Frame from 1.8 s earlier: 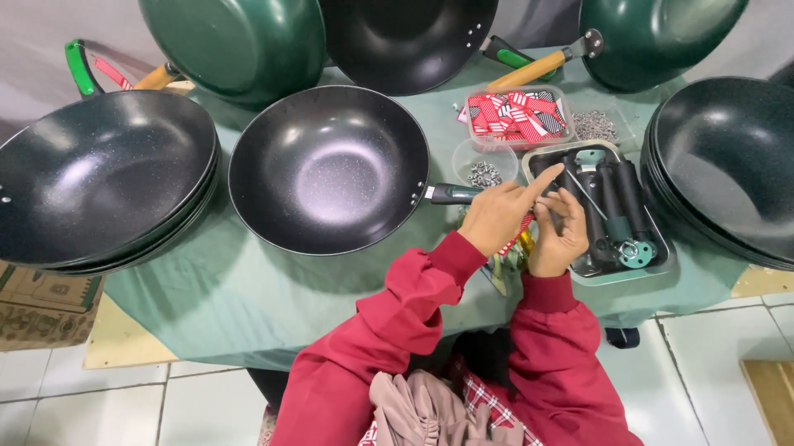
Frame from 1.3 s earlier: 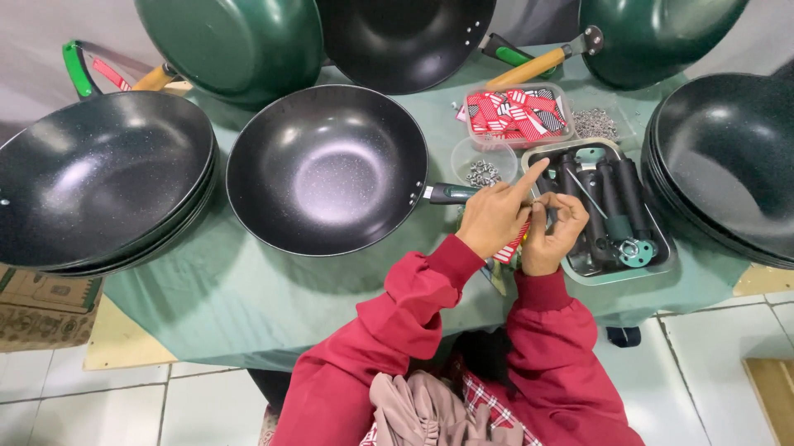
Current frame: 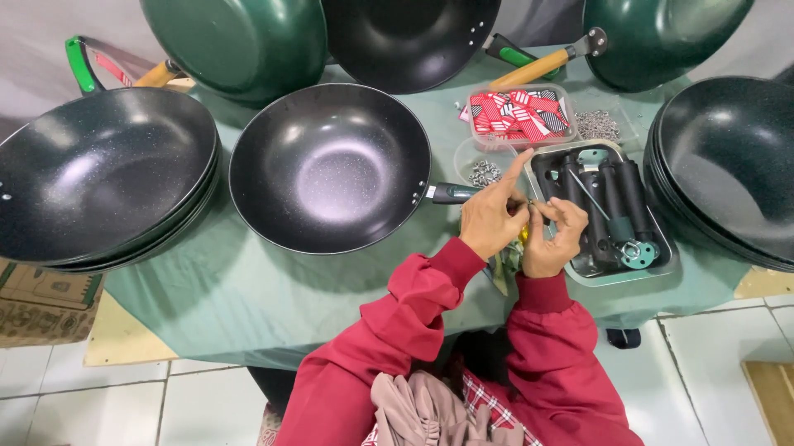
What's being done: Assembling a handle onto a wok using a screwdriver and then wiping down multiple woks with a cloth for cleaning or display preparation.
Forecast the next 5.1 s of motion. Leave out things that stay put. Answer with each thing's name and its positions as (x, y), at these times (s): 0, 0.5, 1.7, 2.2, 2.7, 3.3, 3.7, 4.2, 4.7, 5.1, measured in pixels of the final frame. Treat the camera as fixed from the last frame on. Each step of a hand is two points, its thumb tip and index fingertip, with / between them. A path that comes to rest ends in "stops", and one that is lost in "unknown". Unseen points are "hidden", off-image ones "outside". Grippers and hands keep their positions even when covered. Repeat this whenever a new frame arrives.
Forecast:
green patterned cloth: (505, 264) (505, 264) (505, 264) (505, 264) (505, 264) (454, 253) (502, 160) (509, 160) (474, 163) (435, 162)
red and white striped tag: hidden hidden (510, 226) (560, 239) (520, 207) stops
left hand: (524, 206)/(527, 152) (525, 206)/(530, 153) (491, 226)/(490, 212) (545, 232)/(545, 230) (459, 222)/(460, 213) (357, 252)/(353, 237) (372, 250)/(367, 250) stops
right hand: (533, 203)/(551, 199) (536, 200)/(546, 194) (544, 220)/(558, 214) (588, 240)/(590, 236) (479, 250)/(478, 225) (491, 250)/(473, 231) (505, 180)/(512, 158) (511, 172)/(514, 169) (479, 179)/(479, 172) (436, 182)/(434, 173)

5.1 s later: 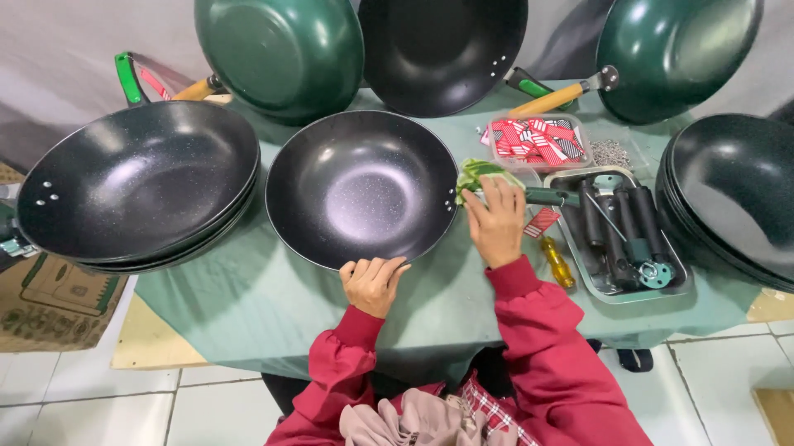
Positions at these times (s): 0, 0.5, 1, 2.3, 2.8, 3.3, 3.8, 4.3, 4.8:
green patterned cloth: (481, 178) (508, 182) (537, 198) (536, 196) (478, 185) (534, 172) (565, 177) (551, 176) (509, 182)
right hand: (465, 200)/(464, 192) (498, 187)/(503, 185) (539, 206)/(535, 190) (534, 198)/(534, 194) (466, 200)/(465, 195) (513, 203)/(510, 192) (534, 220)/(535, 203) (530, 207)/(530, 200) (492, 202)/(491, 194)

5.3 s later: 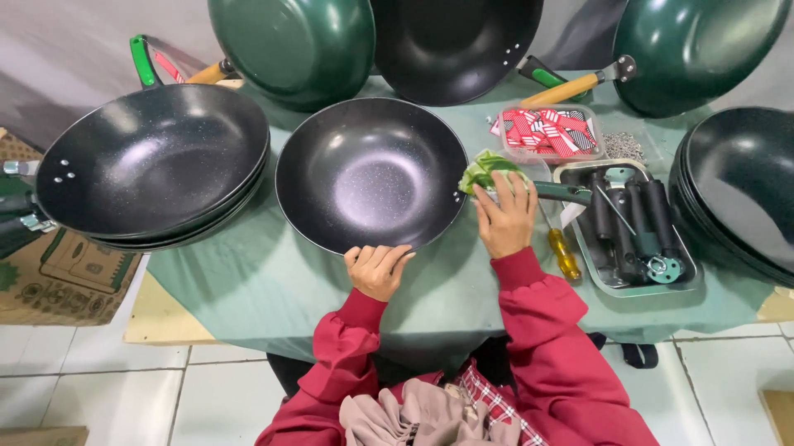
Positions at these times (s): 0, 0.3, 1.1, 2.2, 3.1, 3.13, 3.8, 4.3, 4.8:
green patterned cloth: (490, 172) (553, 174) (562, 178) (487, 177) (545, 173) (554, 173) (534, 173) (515, 176) (477, 175)
right hand: (475, 197)/(474, 187) (541, 191)/(542, 184) (554, 198)/(550, 186) (478, 197)/(475, 189) (534, 194)/(533, 184) (539, 194)/(539, 184) (526, 192)/(525, 182) (507, 199)/(503, 191) (470, 191)/(470, 183)

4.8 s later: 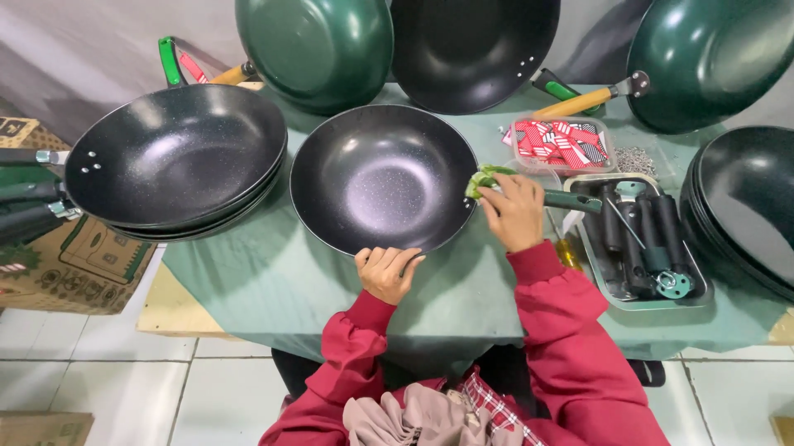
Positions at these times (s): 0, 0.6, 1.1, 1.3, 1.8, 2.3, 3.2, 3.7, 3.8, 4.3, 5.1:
green wok with black interior and dark handle: (385, 182) (386, 182) (386, 182) (386, 182) (407, 186) (445, 160) (398, 153) (411, 157) (415, 154) (425, 139) (412, 128)
green patterned cloth: (489, 182) (520, 181) (540, 196) (513, 231) (512, 240) (502, 242) stops
red and white striped tag: (572, 221) (572, 221) (572, 221) (572, 221) (606, 251) (591, 209) (176, 246) (213, 262) (228, 263) (250, 279) (249, 280)
left hand: (422, 254)/(417, 252) (431, 254)/(423, 247) (466, 212)/(466, 209) (470, 207)/(470, 209) (482, 231)/(487, 212) (467, 197)/(474, 174) (313, 205)/(311, 188) (326, 223)/(323, 205) (333, 225)/(329, 210) (321, 219)/(332, 228) (321, 163)/(326, 164)
right hand: (481, 197)/(481, 190) (514, 192)/(516, 186) (540, 220)/(529, 217) (519, 252)/(504, 250) (507, 241)/(509, 226) (495, 205)/(510, 174) (501, 130)/(500, 119) (495, 106)/(493, 109) (500, 96)/(495, 100) (512, 59)/(512, 70) (518, 228)/(521, 212)

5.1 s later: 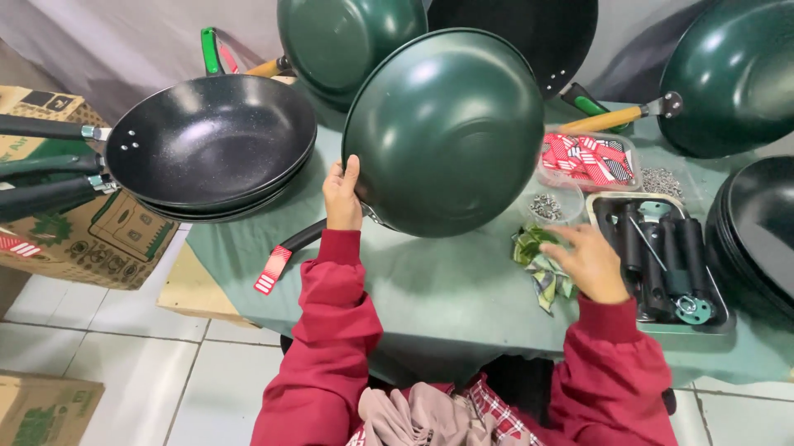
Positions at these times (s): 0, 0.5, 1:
green patterned cloth: (541, 260) (517, 254) (445, 274)
right hand: (542, 240)/(546, 225) (528, 268)/(525, 243) (506, 223)/(502, 213)

